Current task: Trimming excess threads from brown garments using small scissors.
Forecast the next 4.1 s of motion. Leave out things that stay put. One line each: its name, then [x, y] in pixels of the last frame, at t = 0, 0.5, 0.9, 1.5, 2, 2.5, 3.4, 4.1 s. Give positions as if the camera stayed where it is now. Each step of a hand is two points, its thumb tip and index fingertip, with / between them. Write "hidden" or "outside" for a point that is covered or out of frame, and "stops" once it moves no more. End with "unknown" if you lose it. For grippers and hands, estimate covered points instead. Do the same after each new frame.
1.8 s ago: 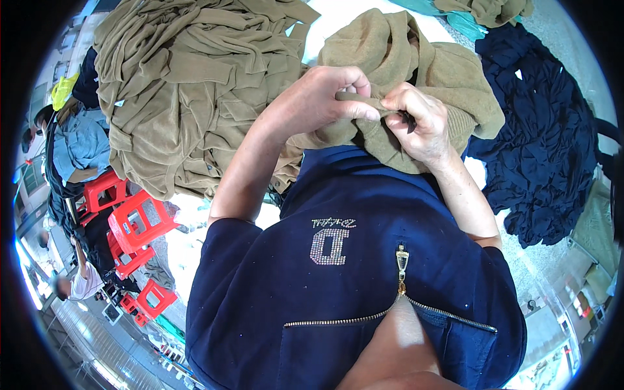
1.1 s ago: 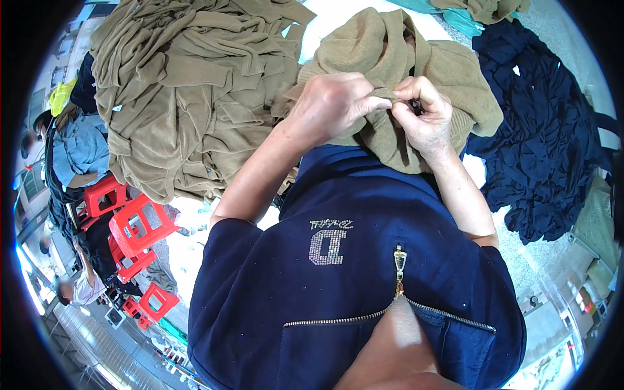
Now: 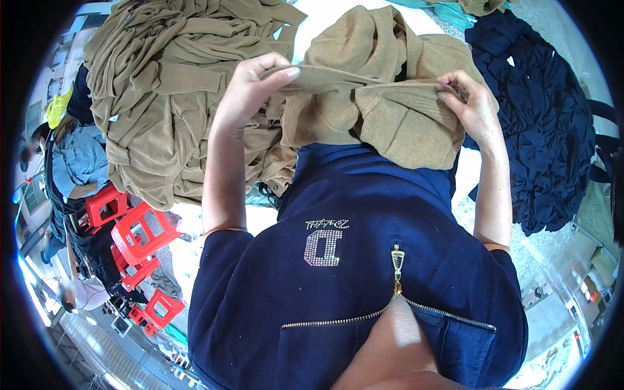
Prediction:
brown knit cardigan: [390, 86] [400, 69] [399, 74] [397, 70] [396, 70] [400, 66] [395, 71] [395, 70]
small black scissors: [410, 115] [413, 120] [402, 111] [394, 123] [403, 126] [396, 114] [404, 107] [409, 102]
left hand: [297, 72]/[295, 76] [370, 69]/[369, 76] [369, 106]/[365, 89] [344, 84]/[347, 83] [358, 90]/[361, 77] [364, 107]/[362, 96] [362, 117]/[362, 103] [374, 110]/[366, 85]
right hand: [444, 95]/[441, 89] [386, 108]/[385, 95] [376, 105]/[381, 79] [379, 104]/[374, 93] [380, 108]/[383, 99] [375, 111]/[376, 103] [377, 112]/[380, 97] [382, 105]/[390, 100]

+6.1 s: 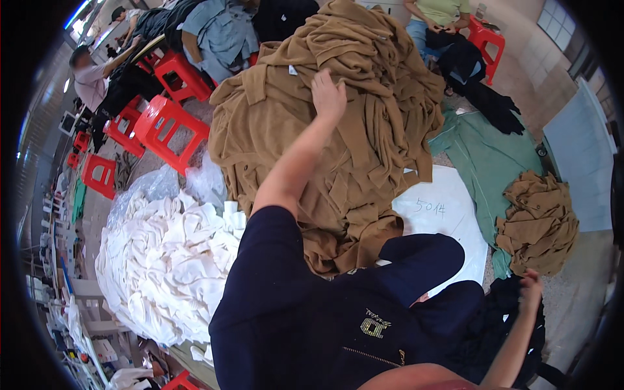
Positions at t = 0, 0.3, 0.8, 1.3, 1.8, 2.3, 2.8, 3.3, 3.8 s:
brown knit cardigan: [346, 54] [342, 46] [403, 96] [469, 234] [464, 319] [434, 293] [436, 300] [465, 318] [456, 296]
small black scissors: hidden hidden hidden hidden hidden hidden [437, 366] [479, 379] [422, 329]
left hand: [339, 86]/[325, 74] [316, 59]/[314, 58] [435, 155]/[446, 152] [426, 17]/outside [543, 299]/[539, 297] [404, 234]/[409, 220] [372, 212]/[372, 211] [457, 254]/[463, 251] [433, 295]/[434, 292]
right hand: [527, 277]/[529, 269] [481, 288]/[481, 282] [430, 214]/[451, 193] [507, 272]/[517, 263] [493, 386]/[513, 378] [447, 342]/[462, 337] [437, 358]/[448, 355] [485, 359]/[495, 360] [428, 315]/[436, 311]

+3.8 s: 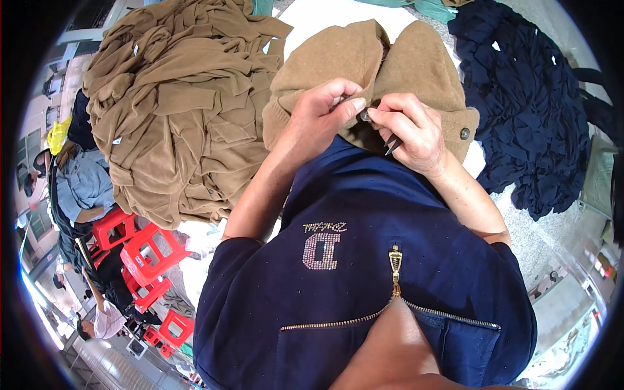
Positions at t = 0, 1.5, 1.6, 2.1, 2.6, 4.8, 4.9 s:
brown knit cardigan: [375, 78] [366, 75] [366, 75] [374, 94] [359, 78] [363, 89] [363, 89]
small black scissors: [393, 144] [386, 102] [389, 101] [422, 109] [387, 130] [394, 107] [398, 105]
left hand: [360, 104]/[360, 100] [346, 106]/[336, 92] [346, 103]/[338, 91] [285, 114]/[286, 111] [334, 89]/[342, 92] [340, 102]/[334, 96] [332, 101]/[327, 95]
right hand: [382, 124]/[377, 115] [361, 103]/[366, 94] [364, 101]/[367, 91] [413, 109]/[412, 100] [366, 111]/[355, 107] [383, 103]/[383, 96] [390, 103]/[387, 95]

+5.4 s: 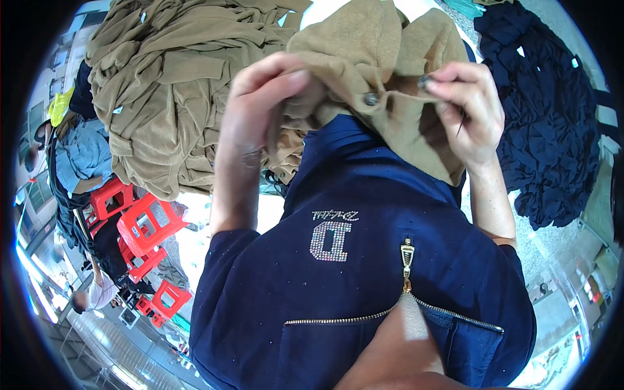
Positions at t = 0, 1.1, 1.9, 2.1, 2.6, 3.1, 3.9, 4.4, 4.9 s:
brown knit cardigan: [385, 78] [410, 75] [392, 59] [389, 58] [390, 64] [394, 75] [379, 74] [388, 48] [386, 52]
small black scissors: [461, 121] [494, 76] [415, 97] [412, 85] [421, 78] [475, 93] [482, 99] [421, 104] [409, 90]
left hand: [305, 76]/[312, 75] [385, 39]/[386, 44] [389, 84]/[385, 65] [384, 86]/[379, 69] [377, 75]/[362, 66] [302, 63]/[306, 58] [301, 55]/[310, 52] [358, 56]/[362, 47] [376, 82]/[374, 65]
right hand: [434, 94]/[427, 87] [484, 68]/[487, 58] [397, 88]/[399, 81] [387, 84]/[390, 67] [395, 77]/[401, 70] [459, 90]/[456, 75] [458, 76]/[463, 66] [383, 78]/[392, 77] [379, 82]/[388, 64]

